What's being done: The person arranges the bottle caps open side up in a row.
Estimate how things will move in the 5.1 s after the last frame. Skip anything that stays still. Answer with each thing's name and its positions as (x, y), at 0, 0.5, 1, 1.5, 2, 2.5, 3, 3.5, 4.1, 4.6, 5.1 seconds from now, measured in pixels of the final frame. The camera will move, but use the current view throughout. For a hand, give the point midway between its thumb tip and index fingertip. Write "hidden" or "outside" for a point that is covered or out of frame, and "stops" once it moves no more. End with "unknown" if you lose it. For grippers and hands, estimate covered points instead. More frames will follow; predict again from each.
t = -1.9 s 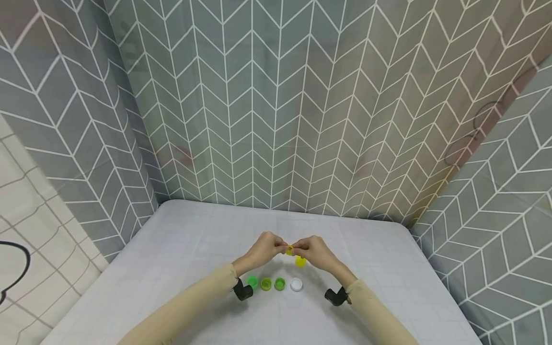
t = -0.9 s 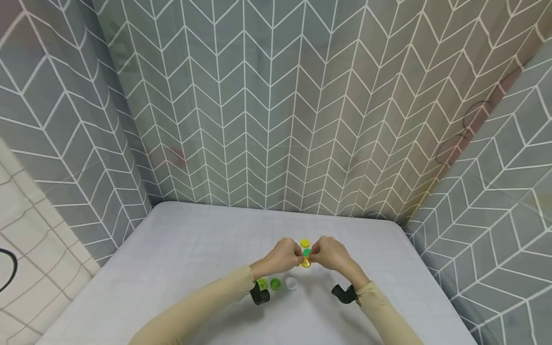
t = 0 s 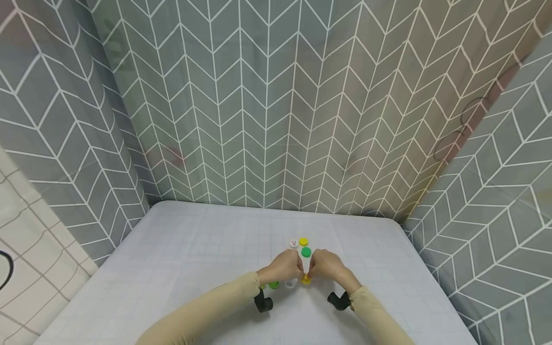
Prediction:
large bright yellow bottle cap: (295, 258) (295, 258) (295, 258) (295, 258) (295, 258) (295, 258) (294, 258) (294, 257) (292, 252) (297, 249) (308, 254)
left hand: (302, 280) (300, 283) (301, 281) (300, 268) (290, 250) (293, 259) (293, 262) (293, 261) (291, 258) (295, 254) (304, 256)
right hand: (309, 279) (307, 282) (307, 279) (305, 267) (299, 249) (294, 258) (293, 262) (292, 261) (292, 254) (297, 253) (309, 254)

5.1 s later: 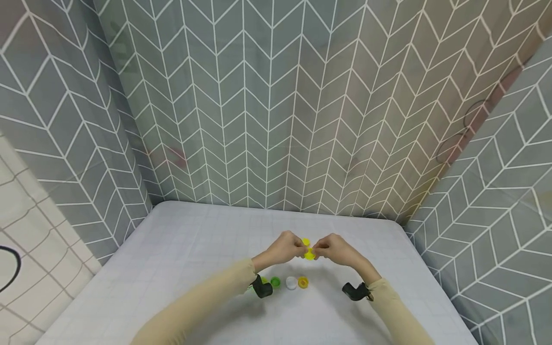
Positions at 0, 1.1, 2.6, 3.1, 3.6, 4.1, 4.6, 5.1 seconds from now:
large bright yellow bottle cap: (310, 255) (318, 279) stops
left hand: (306, 256) (313, 278) (303, 257) (294, 243) (294, 241) (293, 247) stops
right hand: (311, 255) (321, 279) (310, 257) (304, 247) (300, 244) (296, 247) stops

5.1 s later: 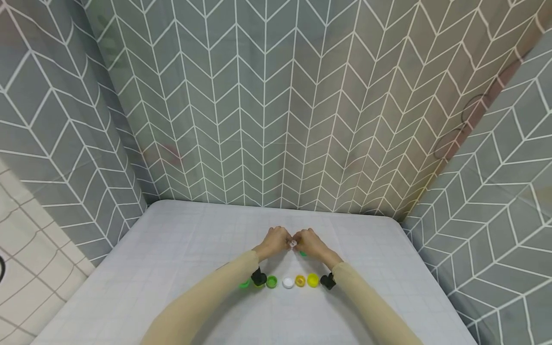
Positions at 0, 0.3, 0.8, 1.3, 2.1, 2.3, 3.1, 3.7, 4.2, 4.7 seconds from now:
white bottle cap with printed top: (293, 243) (292, 242) (293, 241) (298, 239) (317, 258) (322, 265) (326, 275) (326, 280) stops
left hand: (291, 247) (290, 247) (290, 245) (297, 243) (315, 259) (319, 266) (322, 272) (322, 279) (322, 279) (309, 252)
right hand: (291, 247) (290, 247) (291, 245) (296, 242) (319, 259) (324, 266) (328, 274) (329, 280) (328, 279) (315, 259)

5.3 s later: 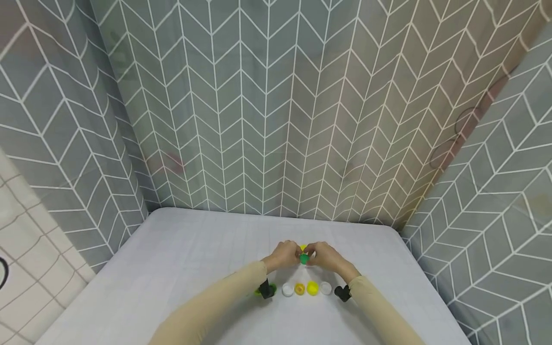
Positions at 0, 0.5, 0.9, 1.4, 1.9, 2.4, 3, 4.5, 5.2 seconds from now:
emerald green bottle cap: (304, 259) (304, 259) (304, 259) (305, 258) (305, 256) (313, 254) (333, 266) (340, 288) (338, 289)
left hand: (300, 260) (301, 262) (301, 262) (302, 264) (303, 260) (312, 257) (329, 268) (336, 289) (335, 283)
right hand: (304, 262) (304, 263) (304, 262) (304, 261) (305, 259) (312, 254) (333, 266) (343, 289) (338, 285)

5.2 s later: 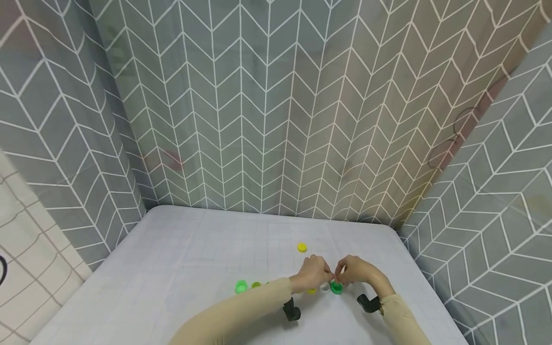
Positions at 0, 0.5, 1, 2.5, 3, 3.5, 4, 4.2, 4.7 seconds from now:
small yellow bottle cap: (302, 247) (302, 247) (302, 247) (304, 246) (305, 246) (317, 251) (340, 256) (348, 262) (353, 281)
left hand: (333, 282) (315, 256) (300, 246) (301, 251) (304, 250) (315, 252) (337, 257) (345, 264) (349, 281)
right hand: (337, 283) (318, 258) (305, 247) (301, 251) (305, 246) (318, 251) (341, 256) (349, 264) (356, 281)

